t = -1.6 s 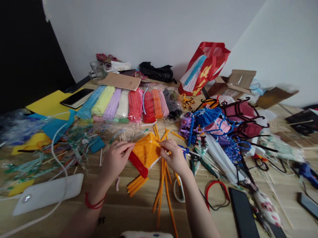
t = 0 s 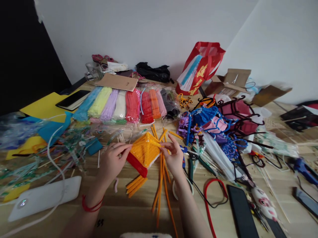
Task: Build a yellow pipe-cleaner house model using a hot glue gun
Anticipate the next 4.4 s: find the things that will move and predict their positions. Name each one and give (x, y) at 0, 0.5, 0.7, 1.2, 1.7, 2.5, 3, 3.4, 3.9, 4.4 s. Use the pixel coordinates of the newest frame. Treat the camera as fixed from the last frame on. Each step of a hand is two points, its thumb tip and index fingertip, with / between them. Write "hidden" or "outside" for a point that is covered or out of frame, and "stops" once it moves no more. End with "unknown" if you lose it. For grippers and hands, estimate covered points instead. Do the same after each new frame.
left hand: (129, 148)/(132, 147) (129, 148)/(132, 147) (129, 148)/(132, 147) (129, 149)/(131, 147) (129, 149)/(130, 147) (129, 149)/(130, 148) (148, 146)/(149, 136) (148, 143)/(153, 141) stops
right hand: (162, 148)/(168, 135) (163, 147)/(163, 143) (162, 147)/(163, 144) (161, 149)/(164, 142) (163, 150)/(161, 145) (163, 149)/(160, 146) (163, 150)/(160, 146) (163, 149)/(160, 145) (163, 149)/(160, 145) (163, 150)/(163, 144)

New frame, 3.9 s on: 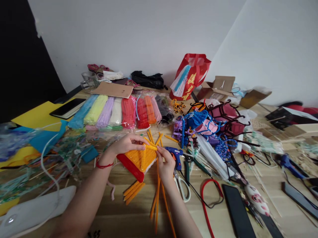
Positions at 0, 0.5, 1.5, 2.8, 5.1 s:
left hand: (145, 148)/(149, 146) (145, 148)/(148, 145) (145, 148)/(148, 145) (157, 147)/(157, 149) unknown
right hand: (159, 152)/(156, 149) (159, 153)/(159, 147) (178, 157)/(183, 158) (176, 163)/(177, 165) (176, 162)/(178, 167)

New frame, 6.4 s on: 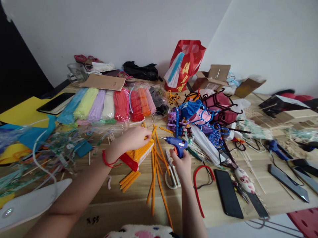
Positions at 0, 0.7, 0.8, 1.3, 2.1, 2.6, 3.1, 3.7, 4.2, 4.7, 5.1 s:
small blue hot glue gun: (177, 143) (171, 150) (169, 151) (165, 139) (177, 126) (174, 164) (170, 174) (165, 171) stops
left hand: (149, 139)/(147, 142) (131, 126)/(133, 126) (127, 128)/(132, 129) (120, 149)/(128, 150) (130, 166)/(133, 164) (143, 155)/(143, 153) (144, 153)/(141, 157) (141, 153)/(138, 157) stops
right hand: (171, 150)/(174, 154) (165, 153)/(164, 153) (162, 154)/(161, 153) (161, 140)/(159, 145) (168, 132)/(171, 132) (167, 168)/(167, 171) (164, 180)/(165, 180) (158, 177)/(158, 175) (158, 175)/(156, 171) stops

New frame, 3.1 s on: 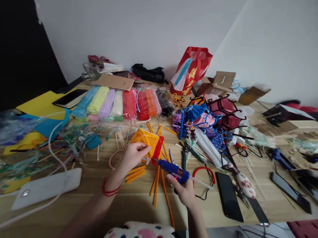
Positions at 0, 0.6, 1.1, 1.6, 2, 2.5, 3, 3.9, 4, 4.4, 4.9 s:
small blue hot glue gun: (174, 171) (169, 167) (170, 167) (169, 167) (170, 167) (170, 166) (174, 164) (182, 161) (183, 160) (181, 160) (181, 158)
right hand: (168, 175)/(169, 176) (163, 171)/(163, 170) stops

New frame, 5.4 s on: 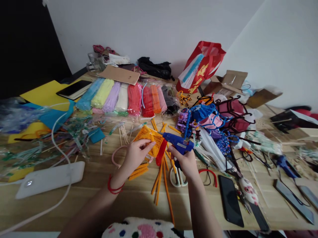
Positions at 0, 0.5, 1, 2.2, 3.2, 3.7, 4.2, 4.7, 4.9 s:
small blue hot glue gun: (179, 142) (177, 130) (171, 123) (165, 118) (164, 116) (165, 116) (168, 118) (193, 115) (196, 127)
right hand: (169, 147)/(170, 150) (168, 138)/(173, 139) (172, 133)/(173, 132) (172, 126)/(174, 123) (171, 125)/(174, 123) (171, 125)/(173, 124) (173, 126)/(176, 125) (186, 128)/(189, 130) (193, 133)/(189, 132)

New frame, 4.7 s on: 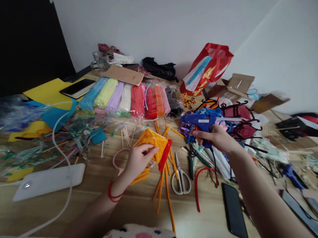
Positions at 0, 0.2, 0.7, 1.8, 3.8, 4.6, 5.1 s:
yellow pipe-cleaner house model with red trim: (154, 146) (154, 146) (155, 147) (153, 148) (156, 150) (155, 153) (155, 153)
small blue hot glue gun: (201, 122) (203, 134) (196, 140) (184, 148) stops
left hand: (157, 150)/(156, 152) (157, 150)/(156, 152) (156, 150)/(155, 151) (144, 158)/(141, 141) (141, 146)/(142, 138) (145, 143)/(150, 140) (145, 143)/(149, 139)
right hand: (192, 134)/(195, 136) (199, 139)/(195, 138) (191, 154)/(191, 144) (163, 164)/(168, 153) (167, 151)/(169, 140) (164, 156)/(167, 143) (164, 157)/(167, 143)

